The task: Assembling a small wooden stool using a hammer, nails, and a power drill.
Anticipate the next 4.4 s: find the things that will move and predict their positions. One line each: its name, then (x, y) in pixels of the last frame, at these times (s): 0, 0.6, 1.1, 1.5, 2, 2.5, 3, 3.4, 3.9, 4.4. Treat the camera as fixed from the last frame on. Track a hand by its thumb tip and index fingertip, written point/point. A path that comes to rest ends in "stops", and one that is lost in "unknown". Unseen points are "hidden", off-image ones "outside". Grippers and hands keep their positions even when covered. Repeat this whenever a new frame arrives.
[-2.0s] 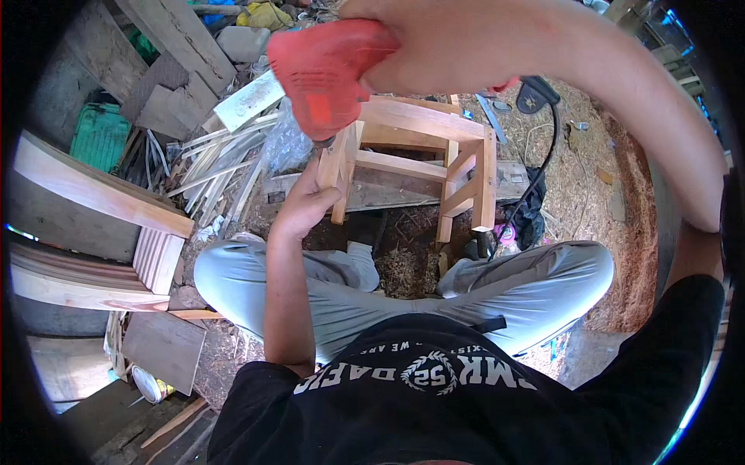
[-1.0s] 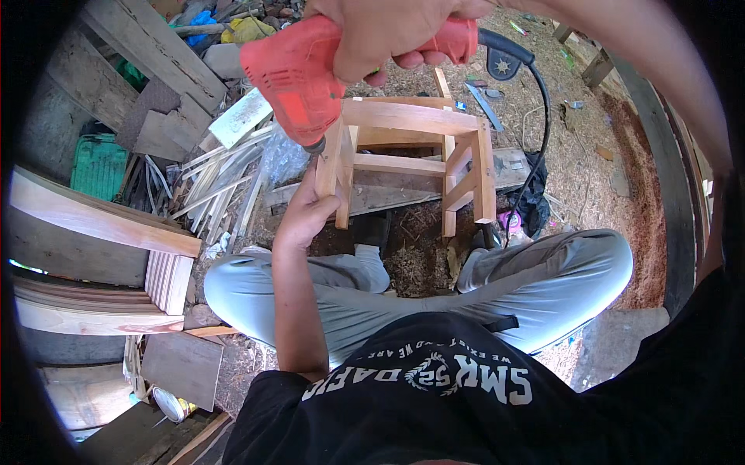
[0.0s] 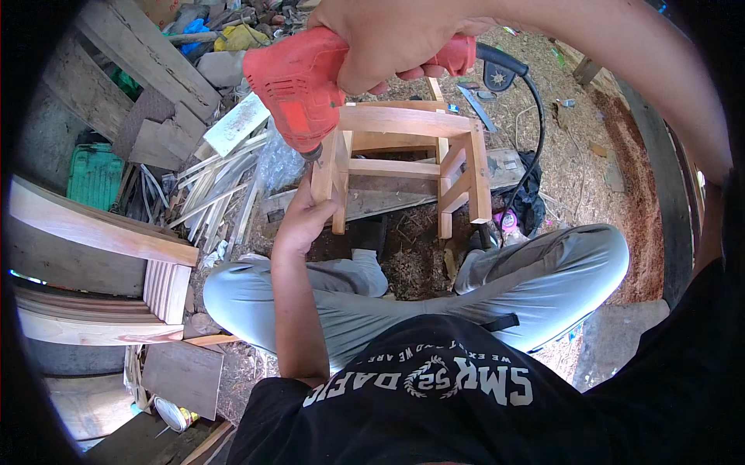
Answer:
red corded power drill: (299, 87) (292, 92) (300, 95) (305, 95) (304, 90) (519, 41) (547, 154) (532, 171) (529, 178) (524, 174)
left hand: (334, 206)/(324, 162) (333, 205)/(321, 162) (332, 205)/(324, 161) (333, 205)/(323, 160) (332, 205)/(322, 160) (335, 201)/(309, 159) (445, 158)/(425, 118) (517, 163)/(512, 148) (548, 160)/(546, 146) (532, 160)/(532, 156)
right hand: (361, 93)/(391, 88) (361, 95)/(395, 88) (366, 97)/(395, 92) (369, 99)/(395, 98) (349, 103)/(351, 89) (529, 73)/(521, 58) (526, 167)/(522, 166) (509, 187)/(501, 185) (516, 187)/(505, 192) (513, 181)/(516, 176)

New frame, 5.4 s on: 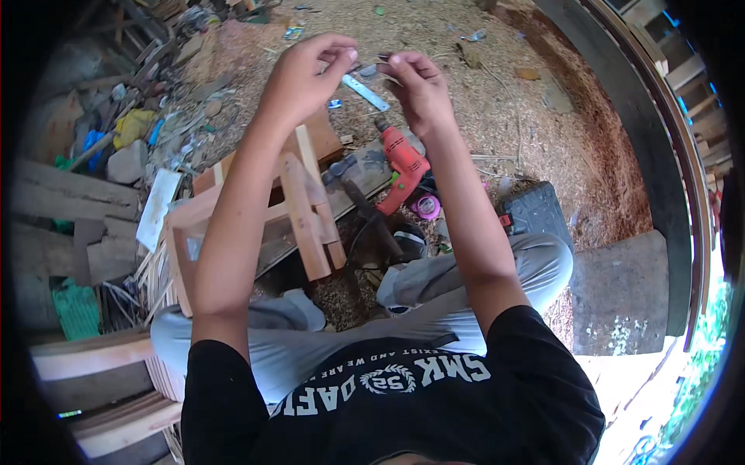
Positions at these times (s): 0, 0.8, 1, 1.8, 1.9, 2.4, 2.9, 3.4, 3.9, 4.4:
small wooden stool frame: (265, 215) (265, 215) (265, 215) (265, 215) (265, 215) (265, 215) (265, 215) (265, 215) (265, 215) (243, 225)
ball-peen hammer: (360, 200) (363, 195) (358, 193) (353, 190) (352, 190) (349, 167) (347, 143) (294, 149) (244, 191) (201, 250)
small metal nail: (356, 64) (339, 165) (333, 174) (296, 164) (294, 165) (235, 193) (159, 259) (181, 267) (183, 267) (187, 259)
left hand: (356, 57)/(358, 50) (321, 153)/(323, 155) (321, 165)/(324, 166) (293, 155)/(300, 151) (292, 156)/(299, 150) (225, 183)/(230, 169) (151, 260)/(146, 250) (172, 272)/(168, 263) (175, 274)/(170, 265) (186, 277)/(156, 263)
right hand: (397, 64)/(398, 62) (362, 228)/(360, 224) (367, 233)/(371, 228) (358, 211)/(366, 202) (356, 210)/(364, 202) (344, 182)/(352, 190) (332, 165)/(337, 172) (282, 187)/(287, 194) (239, 241)/(240, 238) (203, 280)/(215, 279)

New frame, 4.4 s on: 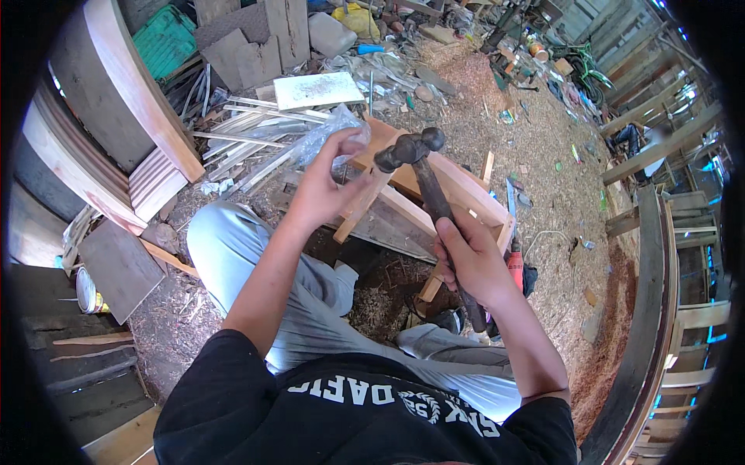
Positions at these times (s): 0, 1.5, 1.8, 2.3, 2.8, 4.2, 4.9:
small wooden stool frame: (413, 203) (430, 208) (426, 210) (422, 210) (430, 212) (425, 214) (418, 209)
ball-peen hammer: (433, 198) (424, 194) (518, 136) (555, 107) (604, 98) (453, 158) (527, 117)
left hand: (363, 182)/(355, 140) (373, 194)/(355, 174) (367, 192)/(354, 178) (367, 190)/(360, 175) (372, 192)/(365, 175) (375, 196)/(358, 186) (375, 195)/(363, 187)
right hand: (440, 223)/(430, 229) (433, 223)/(431, 224) (482, 186)/(469, 180) (521, 147)/(500, 154) (577, 122)/(542, 138) (458, 176)/(455, 204) (485, 159)/(477, 178)

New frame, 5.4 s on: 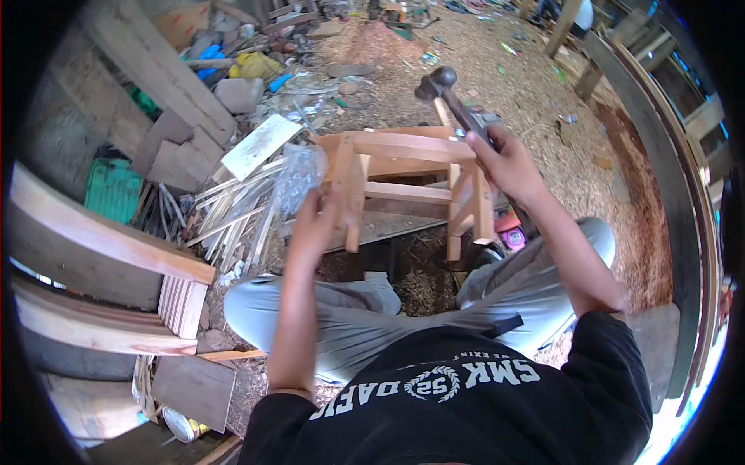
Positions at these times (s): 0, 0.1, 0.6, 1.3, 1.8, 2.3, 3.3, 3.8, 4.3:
small wooden stool frame: (407, 180) (411, 181) (407, 177) (413, 156) (413, 142) (408, 143) (397, 138) (437, 135) (447, 136)
ball-peen hammer: (463, 116) (491, 116) (502, 153) (510, 130) (496, 173) (497, 176) (465, 196) (476, 184) (478, 207)
left hand: (335, 192)/(330, 195) (334, 172)/(331, 175) (335, 145)/(347, 164) (316, 153)/(342, 149) (349, 176)/(345, 146) (363, 174)/(365, 143) (405, 163)/(398, 114) (439, 182)/(448, 133) (450, 185)/(454, 139)
right hand: (464, 138)/(470, 155) (483, 134)/(485, 147) (477, 167)/(478, 179) (481, 147)/(485, 150) (496, 151)/(478, 164) (485, 170)/(479, 176) (447, 195)/(446, 203) (461, 204)/(469, 205) (472, 225)/(483, 214)

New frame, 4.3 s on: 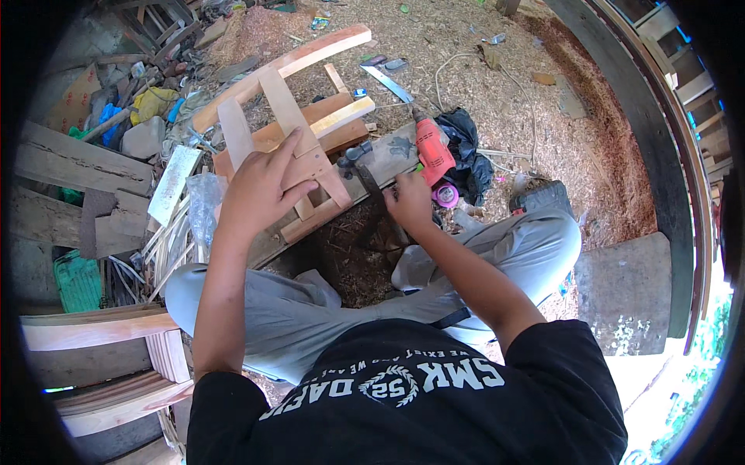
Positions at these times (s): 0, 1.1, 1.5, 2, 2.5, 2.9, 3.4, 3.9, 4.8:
red corded power drill: (433, 149) (466, 146) (554, 127) (350, 69) (230, 75) (202, 97) (198, 104) (195, 111) (151, 171)
small wooden stool frame: (289, 134) (285, 146) (282, 144) (282, 144) (274, 143) stops
left hand: (312, 188)/(299, 132) (289, 173)/(273, 139) (288, 164)/(282, 107) (297, 167)/(277, 107) (304, 176)/(286, 114) (305, 178)/(286, 116) (306, 179)/(288, 118) (312, 191)/(294, 127) (320, 198)/(295, 140)
right hand: (388, 199)/(398, 183) (459, 159)/(466, 153) (536, 150)/(555, 134) (502, 70)/(496, 32) (340, 46)/(352, 6) (322, 54)/(343, 20) (315, 59)/(340, 23) (311, 67)/(339, 37) (322, 131)/(334, 79)

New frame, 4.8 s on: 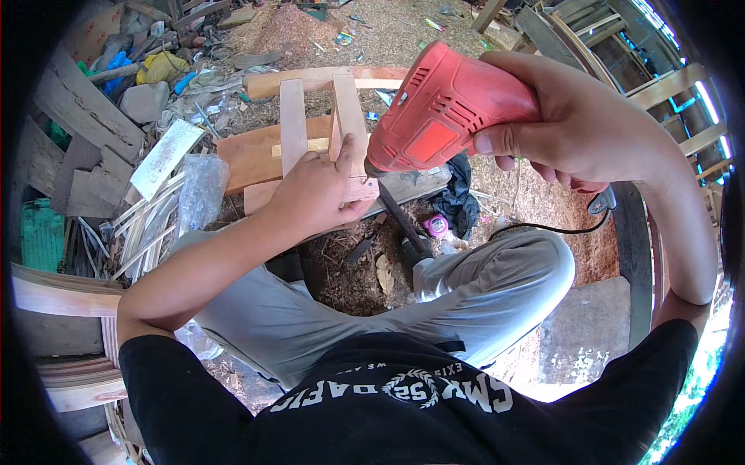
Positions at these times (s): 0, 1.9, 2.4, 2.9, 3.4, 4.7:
red corded power drill: (448, 110) (466, 128) (456, 121) stops
right hand: (481, 145)/(474, 109) (504, 160)/(499, 132) (486, 157)/(481, 117) (486, 161)/(482, 119) (483, 164)/(475, 102) (481, 154)/(480, 112)

